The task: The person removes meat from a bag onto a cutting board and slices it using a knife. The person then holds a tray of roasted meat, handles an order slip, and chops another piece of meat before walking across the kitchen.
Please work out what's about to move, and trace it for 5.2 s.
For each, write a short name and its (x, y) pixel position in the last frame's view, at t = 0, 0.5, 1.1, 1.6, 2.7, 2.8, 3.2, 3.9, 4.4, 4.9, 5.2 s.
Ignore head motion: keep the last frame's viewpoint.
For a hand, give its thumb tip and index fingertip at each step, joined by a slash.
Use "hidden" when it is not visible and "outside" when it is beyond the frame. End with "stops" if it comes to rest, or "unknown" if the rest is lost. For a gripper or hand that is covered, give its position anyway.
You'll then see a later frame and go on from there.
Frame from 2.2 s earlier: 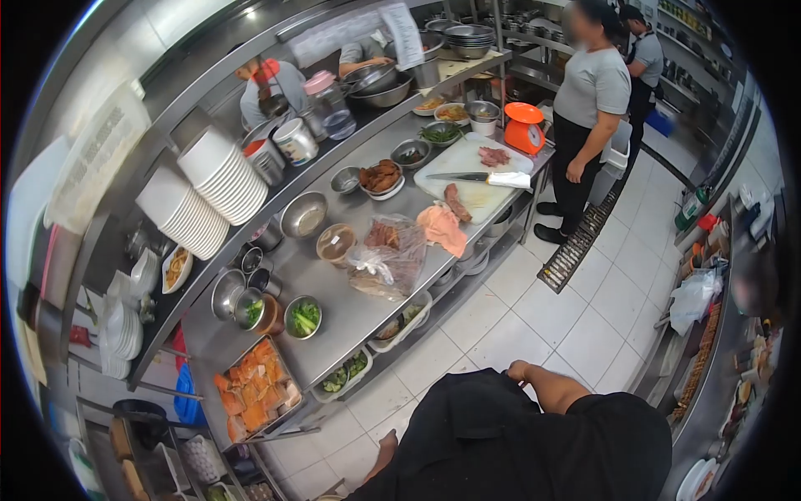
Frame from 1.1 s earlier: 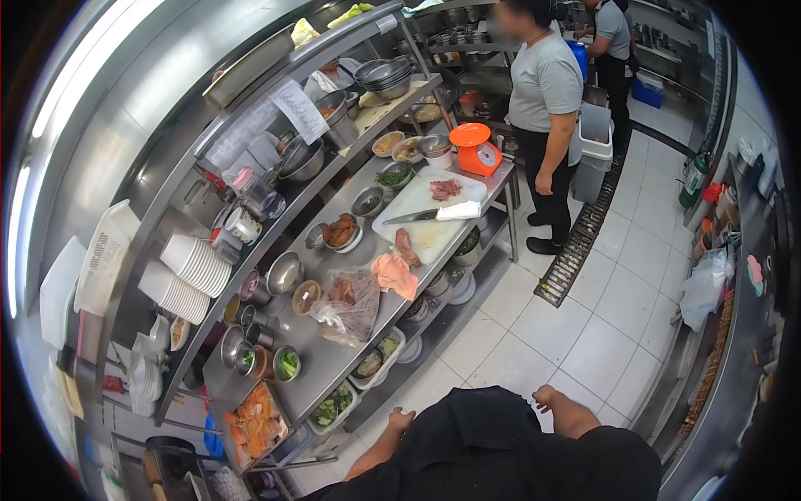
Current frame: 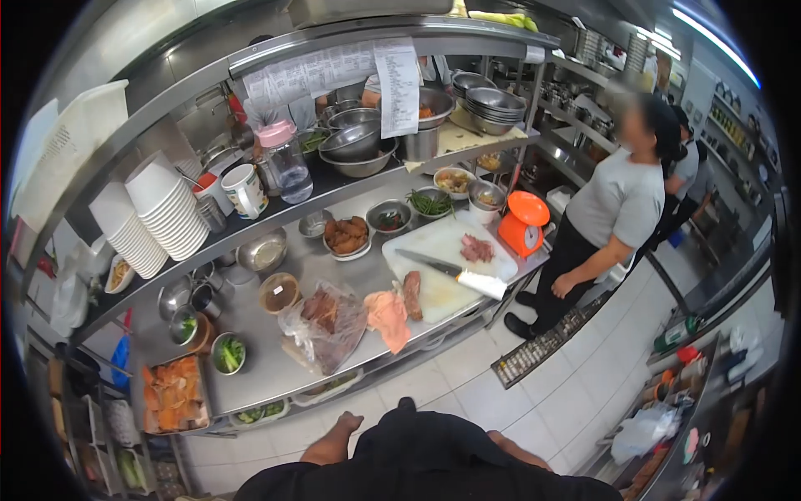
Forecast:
left hand: (365, 417)/(352, 419) (392, 372)/(384, 376) (422, 409)/(403, 415) (428, 412)/(410, 423) (410, 436)/(402, 447) (409, 439)/(404, 449) (401, 417)/(392, 425) (405, 422)/(399, 431) (401, 417)/(392, 425) stops
right hand: (479, 437)/(479, 438) (489, 375)/(488, 375) (508, 347)/(510, 351) (491, 337)/(491, 341) (409, 84)/(401, 91) (409, 85)/(402, 88) (410, 84)/(402, 92) (422, 84)/(414, 95) stops

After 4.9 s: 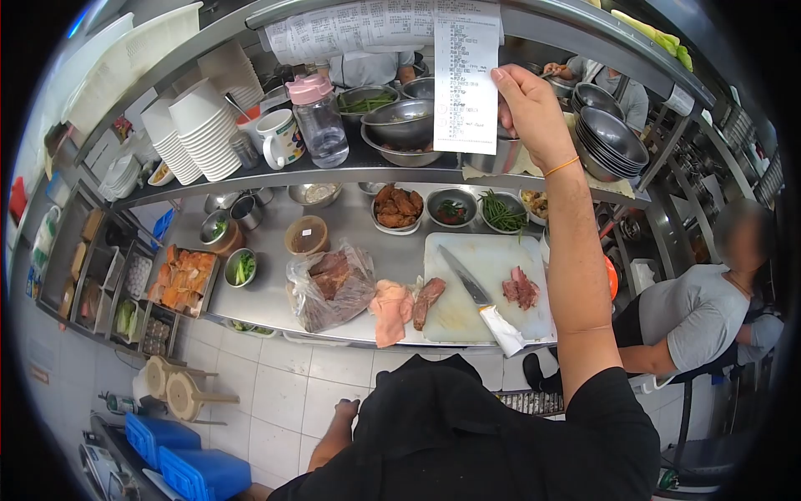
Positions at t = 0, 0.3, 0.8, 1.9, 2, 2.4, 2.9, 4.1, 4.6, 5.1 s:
left hand: (358, 400)/(352, 405) (360, 397)/(354, 403) (364, 410)/(356, 404) (427, 331)/(416, 297) (426, 329)/(415, 296) (397, 312)/(396, 294) (404, 301)/(391, 295) (402, 322)/(387, 319) stops
right hand: (493, 74)/(482, 85) (498, 74)/(485, 86) (496, 241)/(495, 229) (490, 320)/(495, 303) stops

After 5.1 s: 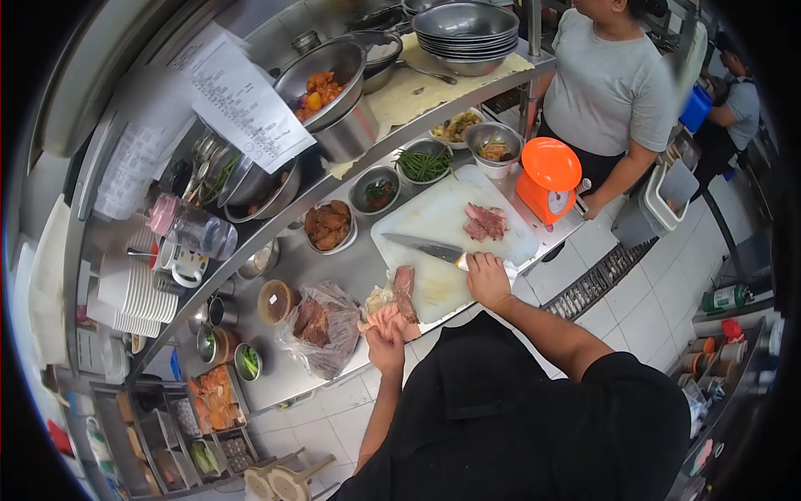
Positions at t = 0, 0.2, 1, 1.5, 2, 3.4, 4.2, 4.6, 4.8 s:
left hand: (395, 325)/(380, 329) (396, 324)/(380, 330) (397, 322)/(380, 328) (397, 323)/(379, 327) (398, 324)/(380, 327) (397, 324)/(380, 329) (386, 313)/(376, 323) stops

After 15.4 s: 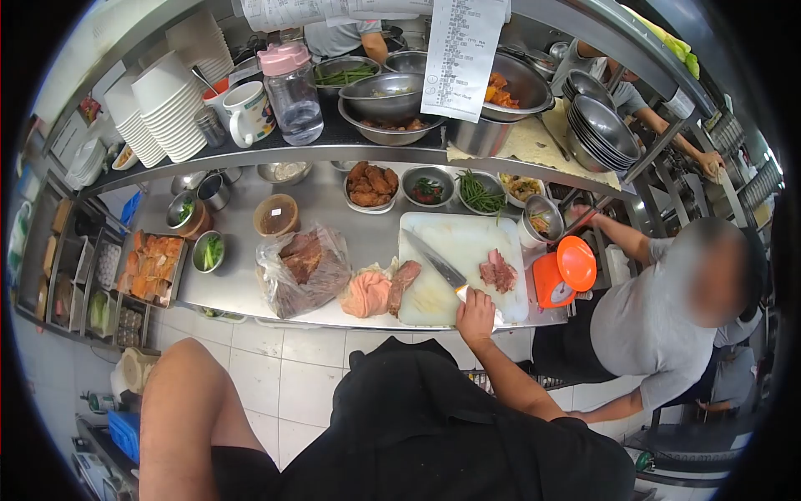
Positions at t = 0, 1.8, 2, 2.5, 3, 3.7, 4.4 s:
large knife with white handle: hidden hidden (458, 282) (455, 278) (458, 283) (466, 291) (469, 312)
long piece of meat: (402, 286) (402, 286) (402, 286) (402, 286) (418, 284) (433, 290) (441, 284)

